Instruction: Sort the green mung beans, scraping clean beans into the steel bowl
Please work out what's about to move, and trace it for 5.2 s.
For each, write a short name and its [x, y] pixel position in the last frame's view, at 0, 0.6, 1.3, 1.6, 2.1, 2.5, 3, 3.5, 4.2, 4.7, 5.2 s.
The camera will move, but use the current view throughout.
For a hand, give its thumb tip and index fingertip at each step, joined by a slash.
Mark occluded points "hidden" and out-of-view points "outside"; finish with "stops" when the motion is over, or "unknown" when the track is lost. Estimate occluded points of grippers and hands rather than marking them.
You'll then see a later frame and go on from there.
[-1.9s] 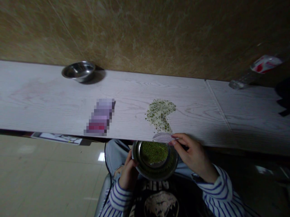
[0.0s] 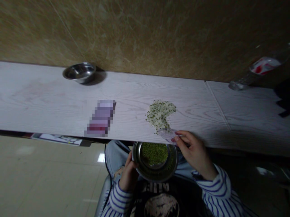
clear plastic protractor scraper: [168, 134] [168, 134] [161, 134] [160, 137] [160, 136] [161, 135] [166, 120] [179, 118] [167, 123] [177, 132] [173, 137]
right hand: [175, 137]/[174, 135] [176, 136]/[174, 134] [169, 135]/[166, 133] [170, 138]/[167, 136] [169, 139]/[166, 136] [169, 139]/[166, 135] [174, 123]/[170, 122] [184, 121]/[184, 118] [173, 128]/[171, 126] [183, 134]/[181, 131] [182, 140]/[179, 137]

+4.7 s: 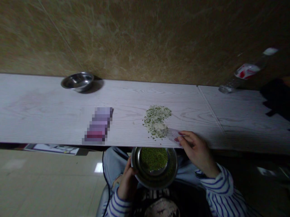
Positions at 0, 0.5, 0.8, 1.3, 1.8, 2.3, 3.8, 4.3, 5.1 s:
steel bowl of green mung beans: [155, 166] [154, 165] [153, 165] [151, 165] [149, 165] [147, 164] [152, 165] stops
clear plastic protractor scraper: [174, 135] [170, 141] [167, 138] [160, 135] [156, 136] [152, 140] [171, 136] [162, 136] [166, 119]
left hand: [136, 167]/[139, 153] [137, 167]/[139, 153] [135, 167]/[137, 153] [134, 167]/[136, 153] [132, 168]/[133, 153] [130, 167]/[131, 153] [133, 166]/[134, 152] [135, 163]/[135, 150] unknown
right hand: [179, 137]/[177, 134] [178, 143]/[176, 140] [174, 140]/[172, 137] [168, 138]/[166, 134] [164, 137]/[161, 134] [161, 141]/[157, 138] [178, 138]/[176, 135] [172, 136]/[168, 136] [173, 120]/[171, 118]

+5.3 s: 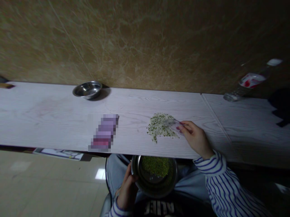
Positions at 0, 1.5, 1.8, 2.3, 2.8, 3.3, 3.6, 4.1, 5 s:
clear plastic protractor scraper: [174, 124] [154, 116] [153, 119] [155, 124] [161, 130] [158, 134] [158, 138] [170, 143] [168, 147]
right hand: [178, 126]/[178, 124] [157, 115]/[157, 114] [157, 118]/[156, 117] [160, 124]/[157, 123] [168, 128]/[164, 127] [165, 134]/[161, 131] [166, 138]/[162, 135] [177, 144]/[174, 141] [175, 147]/[170, 144]

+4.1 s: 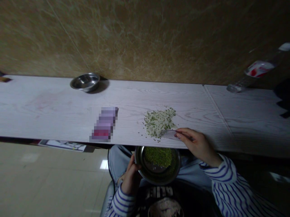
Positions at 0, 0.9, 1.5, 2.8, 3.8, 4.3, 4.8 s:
steel bowl of green mung beans: [157, 163] [158, 164] [155, 163] [140, 159] [98, 172] [100, 171] [118, 167]
clear plastic protractor scraper: [169, 134] [168, 138] [162, 138] [142, 135] [106, 132] [114, 126] [145, 120]
left hand: [140, 164]/[141, 150] [141, 165]/[141, 151] [138, 164]/[138, 150] [124, 163]/[124, 148] [73, 186]/[80, 183] [75, 184]/[81, 179] [97, 177]/[101, 163]
right hand: [177, 135]/[173, 132] [174, 138]/[170, 135] [168, 138]/[164, 134] [149, 136]/[145, 134] [113, 130]/[111, 130] [117, 123]/[116, 123] [149, 121]/[153, 119]

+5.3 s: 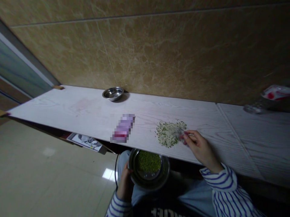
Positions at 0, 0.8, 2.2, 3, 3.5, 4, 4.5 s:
steel bowl of green mung beans: [139, 168] [154, 167] [160, 170] [162, 171] [165, 173] stops
clear plastic protractor scraper: [178, 134] [167, 134] [180, 136] [182, 138] [200, 145] [196, 150] [202, 152]
right hand: [183, 135]/[183, 134] [175, 136]/[172, 136] [188, 139]/[186, 137] [191, 143]/[188, 141] [209, 151]/[207, 148] [204, 155]/[202, 152] [211, 157]/[209, 155]

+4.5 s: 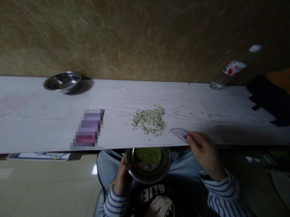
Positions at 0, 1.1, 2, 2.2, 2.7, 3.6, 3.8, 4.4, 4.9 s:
clear plastic protractor scraper: [180, 134] [173, 138] [166, 136] [167, 135] [167, 138] [158, 137] [159, 132] [162, 124] [159, 130]
right hand: [188, 138]/[186, 135] [181, 142]/[179, 139] [176, 139]/[173, 136] [174, 138]/[172, 135] [174, 140]/[172, 137] [167, 141]/[165, 137] [166, 135]/[164, 132] [169, 127]/[167, 124] [167, 132]/[164, 130]

